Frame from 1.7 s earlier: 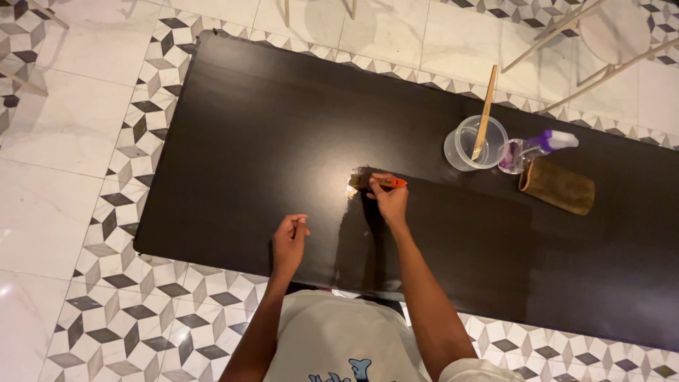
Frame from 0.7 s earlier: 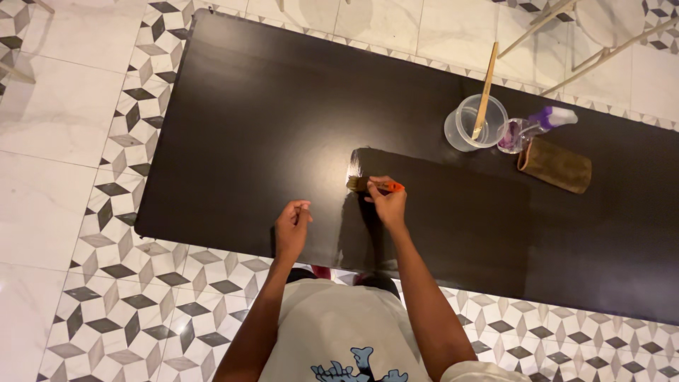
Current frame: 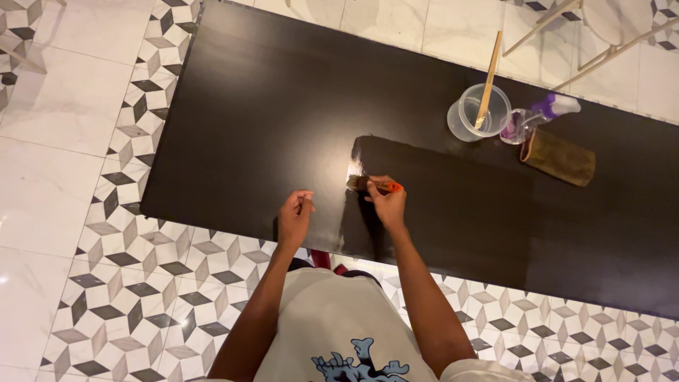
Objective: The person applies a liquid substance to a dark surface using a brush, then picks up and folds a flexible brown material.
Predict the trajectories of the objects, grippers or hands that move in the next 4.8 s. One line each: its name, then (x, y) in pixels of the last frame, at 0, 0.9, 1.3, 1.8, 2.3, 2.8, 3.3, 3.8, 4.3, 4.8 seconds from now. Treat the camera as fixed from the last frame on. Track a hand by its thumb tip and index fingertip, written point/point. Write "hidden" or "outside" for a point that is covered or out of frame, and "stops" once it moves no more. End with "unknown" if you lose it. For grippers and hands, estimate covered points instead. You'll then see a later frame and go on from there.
paintbrush with orange-tipped handle: (375, 185) (373, 200) (371, 208) (370, 220) (366, 226) (429, 229) (406, 218) (394, 191) (423, 209) (403, 223)
left hand: (309, 197)/(312, 195) (311, 206)/(313, 203) (314, 213)/(316, 210) (318, 216)/(320, 212) (321, 216)/(323, 213) (318, 216)/(320, 213) (323, 217)/(325, 213) (319, 208)/(321, 206) (326, 196)/(330, 195) (359, 189)/(361, 186)
right hand: (369, 182)/(369, 178) (368, 197)/(368, 194) (365, 207)/(365, 203) (363, 216)/(363, 212) (360, 225)/(360, 221) (426, 229)/(429, 225) (402, 214)/(404, 210) (392, 188)/(389, 183) (420, 208)/(418, 204) (395, 225)/(391, 224)

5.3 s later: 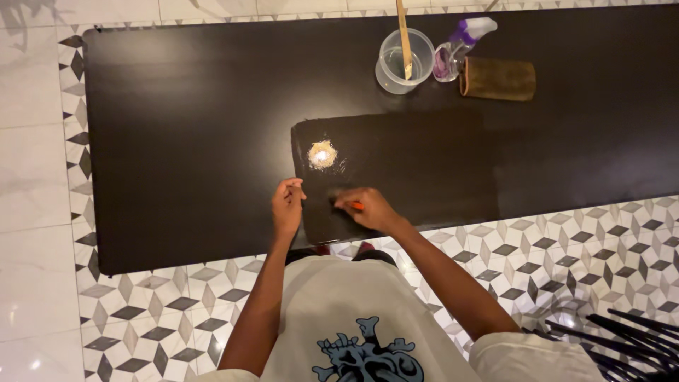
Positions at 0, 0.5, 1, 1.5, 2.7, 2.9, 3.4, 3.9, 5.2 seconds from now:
paintbrush with orange-tipped handle: (346, 203) (381, 199) (374, 198) (390, 196) (408, 189) (428, 145) (382, 161) (363, 169) (424, 174)
left hand: (298, 185)/(301, 181) (301, 191)/(305, 189) (300, 203)/(302, 199) (320, 192)/(322, 189) (363, 177)/(361, 185) (355, 180)/(351, 196) (339, 171)/(341, 187) (336, 156)/(336, 173) (392, 163)/(392, 171)
right hand: (350, 210)/(340, 204) (383, 207)/(376, 208) (375, 203)/(371, 203) (391, 202)/(385, 204) (403, 195)/(399, 190) (420, 146)/(417, 142) (380, 161)/(376, 158) (366, 176)/(357, 166) (420, 178)/(423, 169)

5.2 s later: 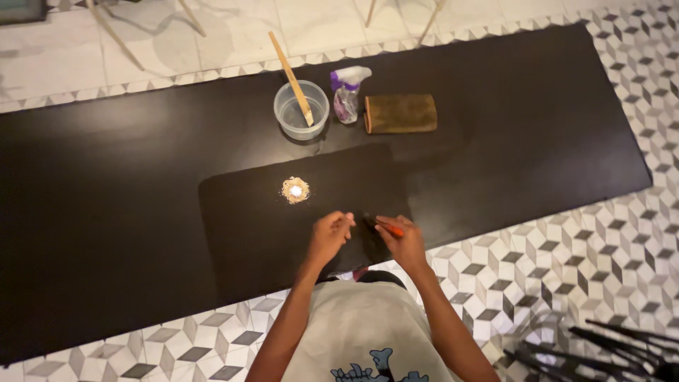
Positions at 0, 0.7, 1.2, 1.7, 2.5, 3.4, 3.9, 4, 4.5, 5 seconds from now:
paintbrush with orange-tipped handle: (382, 224) (370, 187) (354, 133) (341, 121) (350, 117) (348, 121) (317, 117) (311, 115) (307, 121) (305, 114)
left hand: (350, 217)/(353, 223) (357, 195)/(357, 195) (334, 148)/(330, 149) (325, 139)/(289, 91) (322, 149)/(293, 97) (321, 146)/(288, 100) (339, 199)/(323, 180) (341, 209)/(326, 190) (320, 236)/(311, 222) (345, 212)/(343, 204)
right hand: (379, 228)/(381, 219) (381, 197)/(374, 191) (360, 141)/(363, 137) (347, 129)/(351, 124) (357, 122)/(361, 120) (356, 125)/(358, 136) (327, 122)/(326, 115) (322, 122)/(320, 114) (321, 131)/(316, 116) (423, 146)/(424, 135)

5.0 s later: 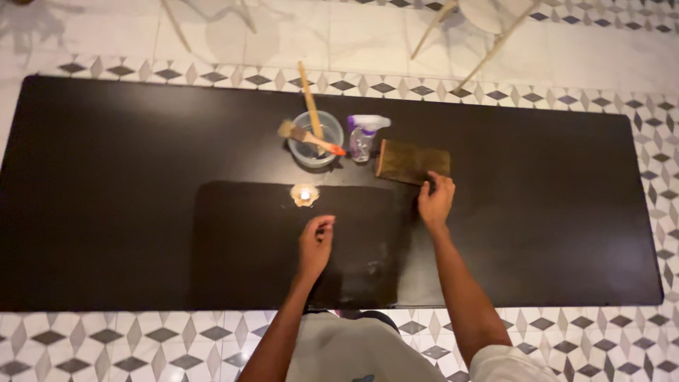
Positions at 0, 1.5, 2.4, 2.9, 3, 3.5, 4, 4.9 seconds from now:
folded brown cloth: (413, 162) (438, 151) (320, 241) (266, 260) (264, 260) (263, 266) (267, 266) (247, 260)
left hand: (330, 226)/(331, 218) (441, 150)/(435, 136) (294, 210)/(304, 201) (252, 228)/(269, 218) (250, 228)/(269, 219) (251, 226)/(270, 218) (242, 220)/(276, 216) (231, 207)/(265, 215)
right hand: (426, 182)/(431, 172) (449, 190)/(446, 185) (336, 228)/(331, 214) (296, 232)/(289, 222) (294, 235)/(289, 223) (288, 240)/(282, 232) (290, 240)/(290, 227) (266, 274)/(266, 225)

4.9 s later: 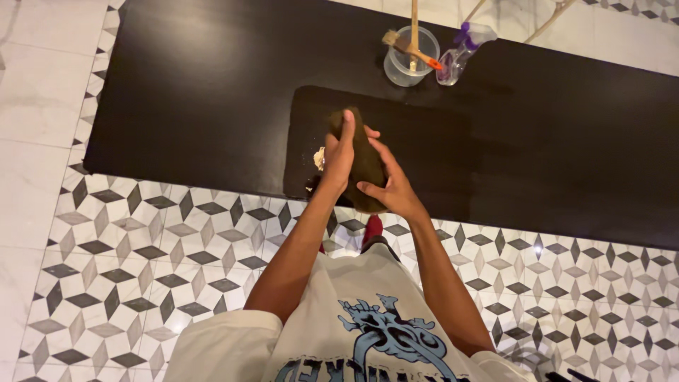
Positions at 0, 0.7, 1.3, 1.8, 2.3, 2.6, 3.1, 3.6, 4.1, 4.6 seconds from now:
folded brown cloth: (362, 160) (359, 158) (364, 162) (354, 154) (354, 149) (354, 149) (374, 163) (368, 160) (361, 163) (346, 158)
left hand: (346, 113)/(366, 132) (347, 119)/(362, 121) (352, 140)/(358, 134) (352, 149)/(355, 142) (333, 142)/(359, 127) (355, 143)/(362, 134) (353, 140)/(360, 135) (351, 145)/(350, 149) (358, 139)/(358, 139) (334, 133)/(344, 141)
right hand: (359, 189)/(366, 142) (372, 183)/(371, 166) (385, 176)/(384, 161) (376, 171)/(372, 147) (374, 189)/(359, 165) (370, 191)/(356, 167) (396, 169)/(389, 157) (378, 167)/(376, 151) (377, 167)/(376, 149) (352, 189)/(364, 156)

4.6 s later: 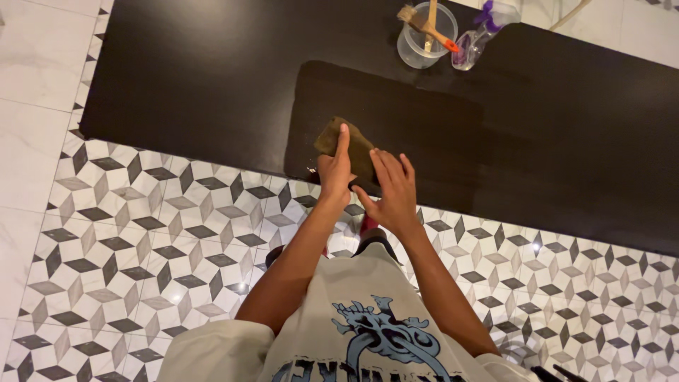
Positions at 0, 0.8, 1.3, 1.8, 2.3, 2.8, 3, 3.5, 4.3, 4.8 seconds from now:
folded brown cloth: (355, 154) (383, 153) (370, 162) (365, 171) (318, 129) (314, 126) (313, 126) (319, 127) (325, 139) (326, 145)
left hand: (344, 127)/(353, 135) (371, 205)/(362, 168) (344, 191)/(343, 168) (355, 188)/(344, 173) (318, 156)/(306, 138) (313, 152)/(307, 140) (315, 151)/(308, 139) (323, 152)/(311, 133) (330, 164)/(318, 146) (335, 171)/(322, 153)
right hand: (359, 187)/(375, 155) (373, 166)/(380, 162) (356, 177)/(385, 149) (384, 172)/(358, 159) (332, 107)/(318, 109) (329, 111)/(315, 112) (335, 110)/(312, 109) (342, 112)/(318, 113) (348, 125)/(322, 125) (351, 131)/(325, 132)

